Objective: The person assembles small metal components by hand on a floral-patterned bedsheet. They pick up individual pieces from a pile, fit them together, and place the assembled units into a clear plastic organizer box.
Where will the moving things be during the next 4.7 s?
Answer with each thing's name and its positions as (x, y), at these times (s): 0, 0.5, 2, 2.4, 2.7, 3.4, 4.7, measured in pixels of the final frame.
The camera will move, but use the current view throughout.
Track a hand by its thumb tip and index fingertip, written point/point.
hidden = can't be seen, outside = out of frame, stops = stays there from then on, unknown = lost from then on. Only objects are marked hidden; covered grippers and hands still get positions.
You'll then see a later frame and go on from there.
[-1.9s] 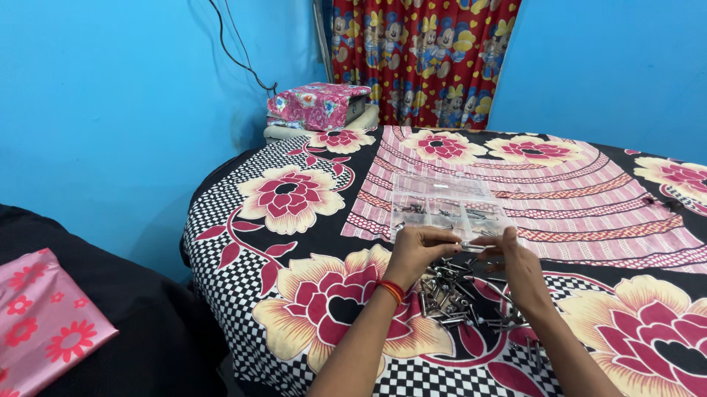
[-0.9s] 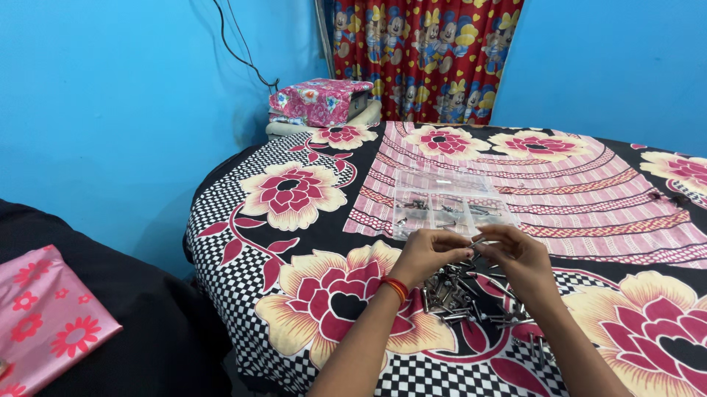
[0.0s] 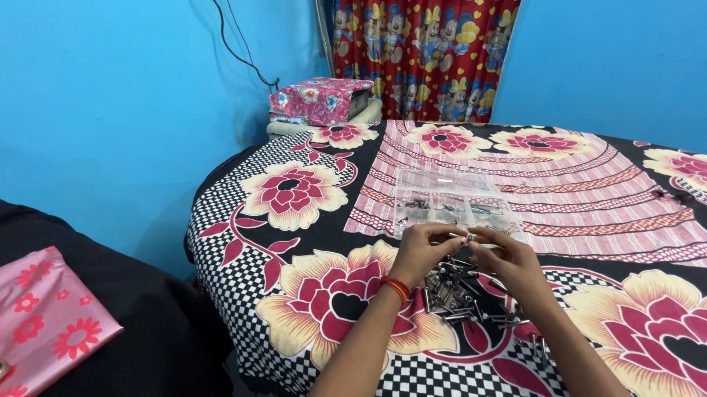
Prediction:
small silver bolt with nut: (470, 239) (469, 239) (458, 227) (454, 210) (441, 211) hidden hidden
left hand: (460, 241)/(465, 232) (459, 237)/(462, 230) (457, 217)/(455, 232) (437, 208)/(430, 203) (429, 198)/(424, 195) (414, 201)/(410, 207) (464, 238)/(466, 231)
right hand: (475, 248)/(473, 233) (484, 241)/(477, 235) (467, 236)/(470, 230) (462, 218)/(465, 213) (447, 210)/(451, 207) (463, 222)/(459, 222) (476, 252)/(474, 250)

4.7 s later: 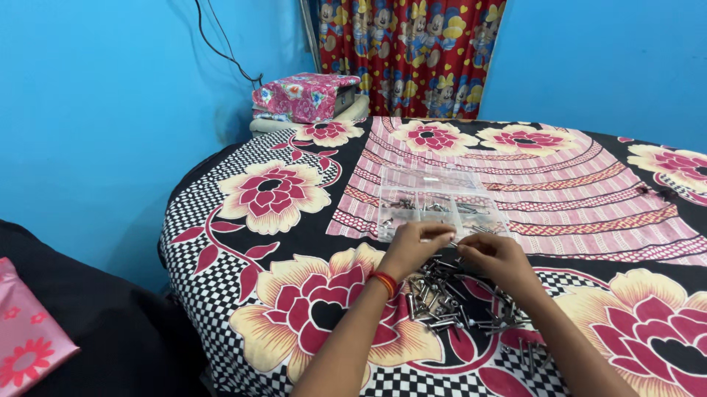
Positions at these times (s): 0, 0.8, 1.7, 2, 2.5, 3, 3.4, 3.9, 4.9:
small silver bolt: (455, 243) (456, 241) (458, 239) (459, 244) (459, 237) (473, 214) (490, 231) hidden hidden
left hand: (450, 237)/(453, 230) (452, 241)/(453, 237) (454, 248)/(454, 240) (459, 252)/(457, 242) (454, 242)/(456, 237) (453, 200)/(447, 208) (438, 223)/(433, 222) (575, 382)/(572, 352) (439, 275)/(444, 258)
right hand: (463, 251)/(460, 249) (466, 249)/(464, 244) (469, 246)/(464, 234) (465, 250)/(461, 228) (469, 242)/(466, 232) (476, 217)/(478, 214) (499, 240)/(497, 233) (566, 297)/(562, 287) (475, 299)/(466, 291)

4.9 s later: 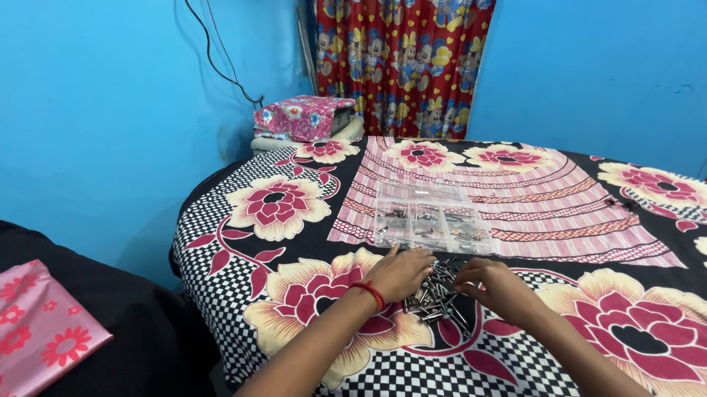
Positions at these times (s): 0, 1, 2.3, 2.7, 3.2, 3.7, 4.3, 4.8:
left hand: (429, 272)/(433, 258) (436, 293)/(441, 283) (432, 286)/(430, 278) (438, 276)/(438, 269) (432, 251)/(432, 244) stops
right hand: (460, 290)/(453, 284) (459, 291)/(452, 284) (470, 346)/(459, 332) (473, 328)/(456, 318) (456, 248)/(453, 238) (447, 254)/(445, 244) (456, 249)/(453, 241) (476, 227)/(459, 246)

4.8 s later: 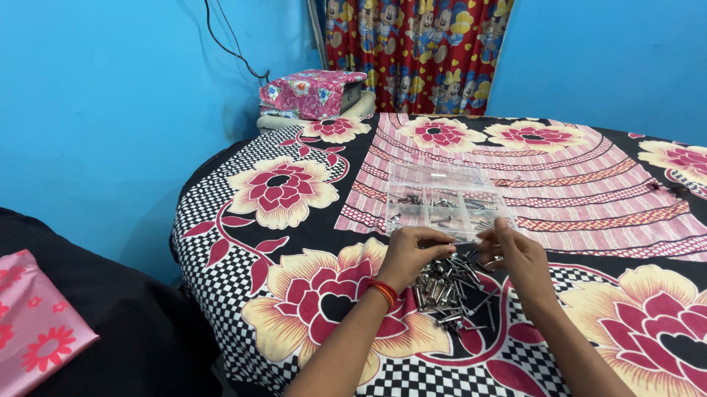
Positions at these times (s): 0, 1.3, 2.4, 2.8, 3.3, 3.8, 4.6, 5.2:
left hand: (452, 250)/(452, 241) (450, 245)/(452, 236) (451, 246)/(453, 238) (452, 246)/(455, 238) (450, 246)/(453, 238) (454, 245)/(456, 238) (457, 254)/(458, 241) (463, 260)/(462, 247)
right hand: (502, 223)/(481, 242) (514, 222)/(479, 239) (513, 223)/(479, 235) (499, 225)/(471, 239) (513, 224)/(479, 238) (483, 236)/(472, 243) (473, 252)/(467, 244) (473, 253)/(473, 234)

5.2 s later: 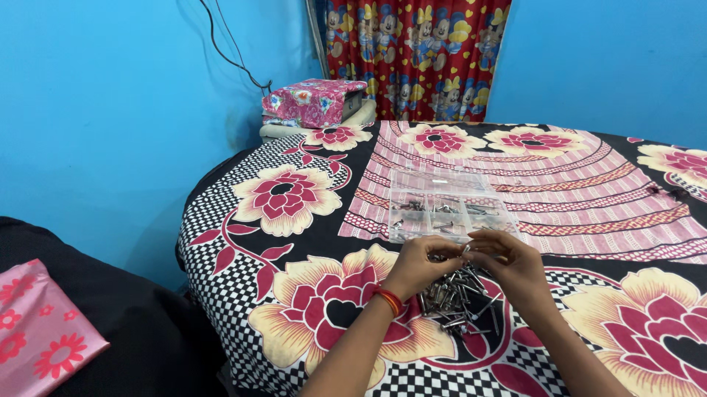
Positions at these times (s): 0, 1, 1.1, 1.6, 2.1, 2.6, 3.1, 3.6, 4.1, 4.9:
small silver bolt with nut: (466, 250) (462, 245) (464, 244) (462, 241) (465, 249) (465, 241) (448, 201) (445, 203) hidden hidden
left hand: (463, 263)/(463, 251) (454, 249)/(458, 241) (454, 249)/(458, 241) (450, 241)/(453, 243) (461, 260)/(462, 248) (455, 245)/(461, 241) (435, 190)/(433, 196) (417, 192)/(411, 193) (421, 206)/(408, 205) (417, 207)/(413, 213)
right hand: (474, 257)/(473, 238) (471, 250)/(469, 243) (475, 246)/(470, 243) (473, 250)/(472, 242) (471, 255)/(471, 232) (474, 246)/(475, 238) (454, 209)/(459, 205) (449, 205)/(452, 201) (463, 252)/(461, 247) (444, 250)/(434, 241)

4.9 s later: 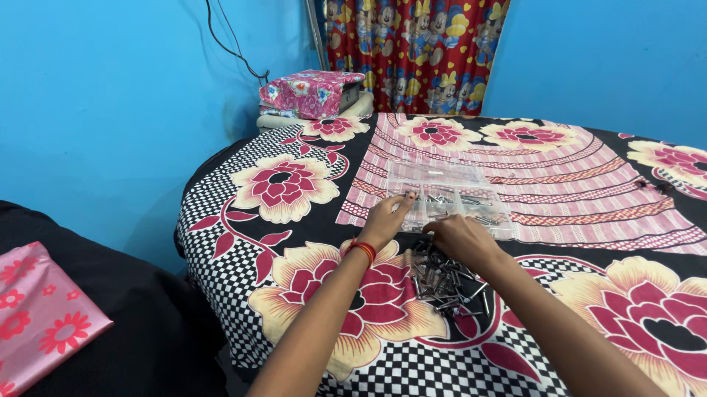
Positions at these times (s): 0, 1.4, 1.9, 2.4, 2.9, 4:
left hand: (412, 198)/(408, 204) (452, 224)/(447, 230) (450, 229)/(452, 221) (450, 232)/(451, 226) (453, 235)/(454, 227) (453, 226)/(442, 199)
right hand: (438, 240)/(428, 232) (461, 239)/(457, 228) (460, 237)/(456, 225) (457, 234)/(453, 222) (456, 235)/(455, 222) (455, 240)/(453, 221)

